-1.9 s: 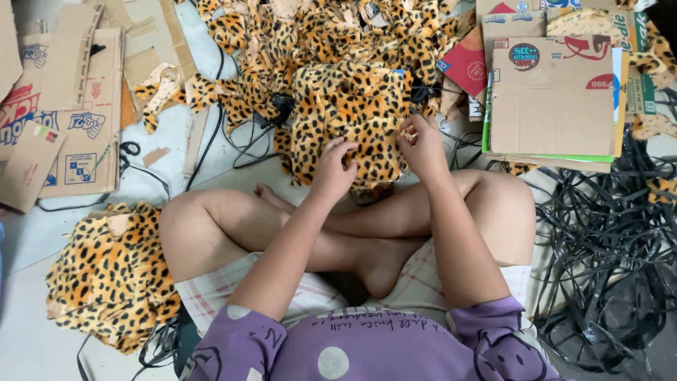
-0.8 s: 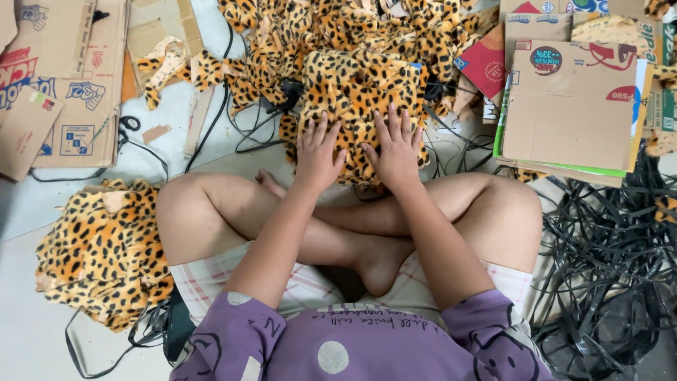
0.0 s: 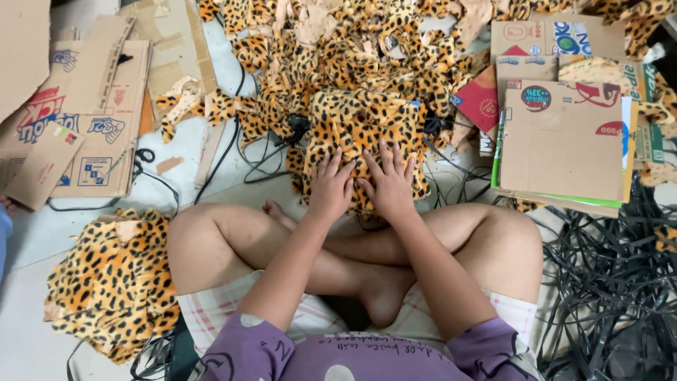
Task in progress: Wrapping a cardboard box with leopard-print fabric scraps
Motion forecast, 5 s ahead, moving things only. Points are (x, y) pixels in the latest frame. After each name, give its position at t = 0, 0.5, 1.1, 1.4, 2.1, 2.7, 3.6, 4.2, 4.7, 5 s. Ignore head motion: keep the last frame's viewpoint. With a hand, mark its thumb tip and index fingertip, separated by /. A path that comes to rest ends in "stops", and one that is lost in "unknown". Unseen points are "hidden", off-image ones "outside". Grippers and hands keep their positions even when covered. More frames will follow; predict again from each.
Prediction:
left hand: (351, 179)/(354, 162) (356, 161)/(353, 135) (356, 153)/(355, 125) (361, 150)/(365, 127) (371, 149)/(372, 124) (346, 130)/(335, 102) (342, 136)/(325, 116) (357, 146)/(347, 120) (458, 143)/(459, 105) (515, 178)/(509, 146)
right hand: (358, 178)/(364, 151) (363, 166)/(376, 139) (365, 159)/(380, 131) (364, 155)/(376, 130) (372, 136)/(394, 105) (389, 127)/(412, 101) (384, 129)/(410, 102) (360, 146)/(377, 117) (503, 124)/(562, 102) (543, 163)/(600, 159)

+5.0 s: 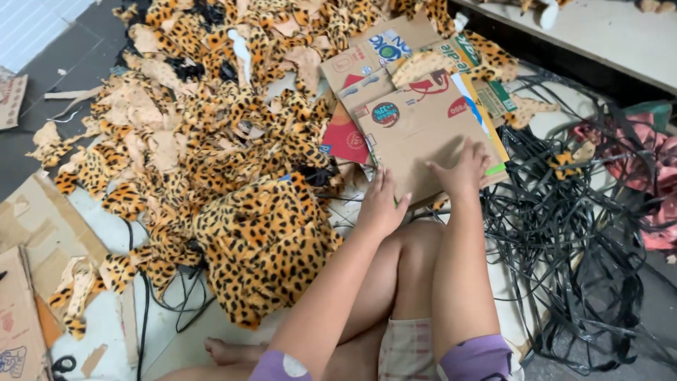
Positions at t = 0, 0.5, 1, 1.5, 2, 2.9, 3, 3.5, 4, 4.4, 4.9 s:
brown cardboard sheet with round 33% logo: (425, 138) (419, 139) (383, 121) (251, 255) (268, 251) (268, 254) (266, 254) (271, 247) (268, 248) (273, 242) (274, 242)
left hand: (410, 196)/(390, 169) (392, 174)/(377, 161) (331, 158)/(309, 135) (196, 310)/(171, 287) (230, 309)/(213, 289) (231, 285)/(203, 268) (215, 284)/(194, 269) (207, 287)/(219, 277) (237, 301)/(211, 284) (238, 290)/(218, 277) (230, 277)/(209, 265)
right hand: (426, 167)/(468, 138) (455, 150)/(491, 135) (447, 135)/(452, 126) (316, 255)/(316, 246) (328, 256)/(322, 231) (247, 272)/(246, 239) (248, 270)/(248, 238) (252, 263)/(251, 230) (253, 261)/(252, 228) (254, 261)/(251, 226) (271, 246)/(277, 209)

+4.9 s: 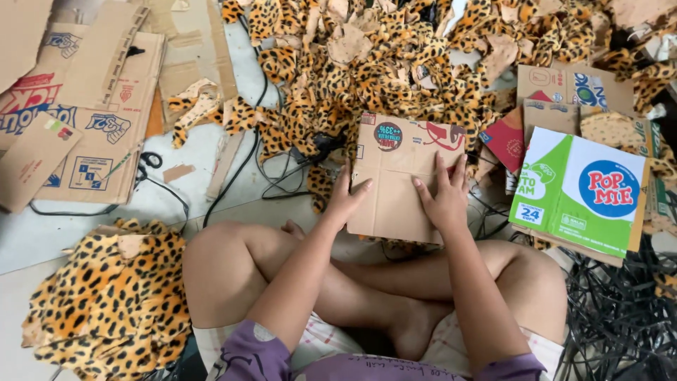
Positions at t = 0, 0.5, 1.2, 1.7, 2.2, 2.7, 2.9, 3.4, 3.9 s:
long leopard-print fabric strip: hidden hidden hidden hidden hidden hidden hidden (468, 110) (519, 71)
left hand: (372, 182)/(345, 160) (370, 179)/(348, 159) (380, 192)/(373, 162) (378, 192)/(373, 164) (382, 192)/(375, 166) (406, 187)/(412, 153) (440, 160)/(446, 130) (453, 133)/(460, 106) (506, 76)/(502, 79)
right hand: (415, 181)/(437, 154) (391, 177)/(413, 148) (388, 181)/(409, 152) (387, 180)/(409, 152) (387, 182)/(408, 154) (411, 173)/(422, 149) (459, 133)/(466, 115) (465, 124)/(466, 119) (525, 78)/(529, 76)

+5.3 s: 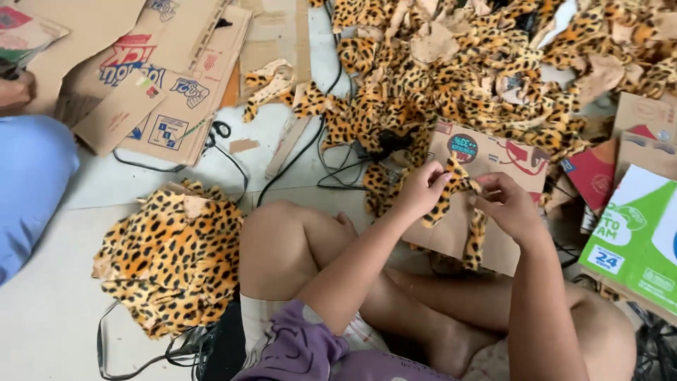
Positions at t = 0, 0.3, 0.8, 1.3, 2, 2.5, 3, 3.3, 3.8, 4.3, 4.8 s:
long leopard-print fabric strip: (463, 180) (463, 176) (465, 161) (477, 147) (480, 147) (494, 132) (496, 139) (490, 146) stops
left hand: (449, 178)/(444, 178) (445, 185)/(438, 176) (439, 156)/(444, 156) (447, 149)/(454, 132) (448, 157)/(447, 140) (461, 159)/(461, 135) (466, 163)/(457, 142) (462, 161)/(454, 142) (460, 160)/(456, 137) (428, 151)/(419, 154) (425, 165)/(418, 159)
right hand: (473, 203)/(481, 178) (482, 181)/(484, 171) (472, 176)/(497, 166) (503, 181)/(511, 171) (517, 180)/(523, 154) (545, 147)/(547, 150) (556, 143)/(571, 136) (550, 167)/(567, 152) (555, 169)/(553, 154) (562, 166)/(565, 154) (548, 166)/(553, 156)

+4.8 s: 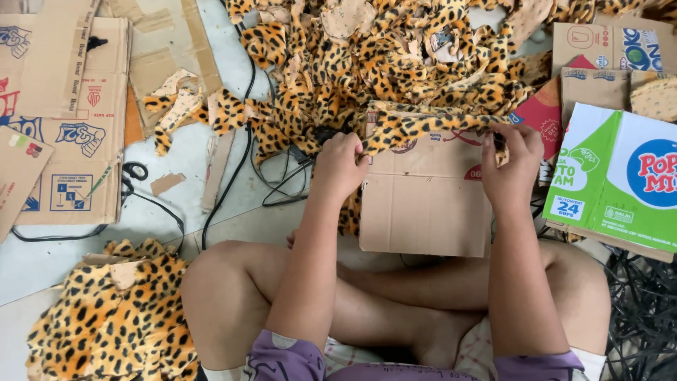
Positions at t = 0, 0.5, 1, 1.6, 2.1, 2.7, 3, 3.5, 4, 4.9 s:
long leopard-print fabric strip: (426, 123) (421, 131) (421, 143) (423, 173) (414, 172) (384, 179) (382, 178) (405, 163) (411, 130) (418, 136)
left hand: (366, 161)/(357, 156) (363, 159)/(360, 148) (375, 157)/(369, 150) (410, 215)/(413, 220) (398, 187)/(393, 179) (363, 191)/(361, 195) (362, 186)/(360, 189) (383, 176)/(380, 162) (375, 137)/(373, 131) (395, 151)/(395, 129)
right hand: (492, 136)/(495, 125) (468, 152)/(479, 123) (468, 151)/(474, 140) (457, 132)/(454, 119) (447, 138)/(443, 124) (411, 149)/(407, 133) (416, 149)/(413, 133) (458, 148)/(462, 130) (466, 152)/(473, 136) (459, 169)/(470, 159)

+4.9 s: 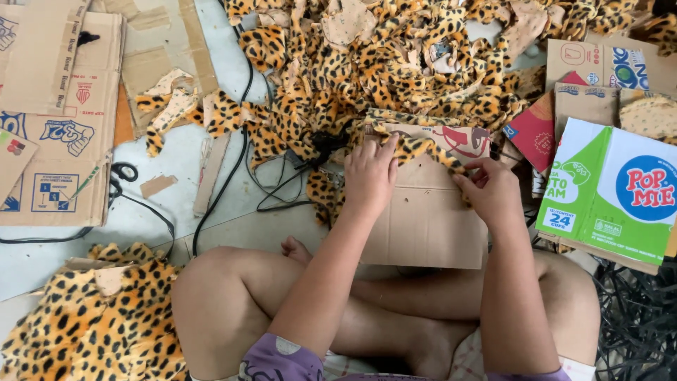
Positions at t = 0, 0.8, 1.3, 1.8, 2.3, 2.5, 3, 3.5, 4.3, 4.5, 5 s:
long leopard-print fabric strip: (417, 146) (417, 146) (415, 139) (422, 134) (425, 132) (425, 132) (425, 132) (425, 132) (427, 127) (427, 132) (430, 127)
left hand: (394, 160)/(394, 138) (391, 151)/(374, 145) (382, 143)/(376, 142) (379, 146)/(381, 133) (424, 181)/(413, 142) (429, 178)/(415, 140) (416, 172)/(407, 140) (420, 173)/(407, 138) (415, 180)/(402, 116) (413, 175)/(398, 122) (413, 166)/(400, 116)
right hand: (457, 180)/(467, 170) (469, 167)/(469, 153) (470, 158)/(481, 146) (481, 147)/(486, 138) (437, 164)/(452, 132) (433, 166)/(450, 132) (426, 170)/(448, 135) (423, 164)/(445, 133) (426, 191)/(445, 139) (419, 232)/(437, 170) (406, 236)/(425, 172)

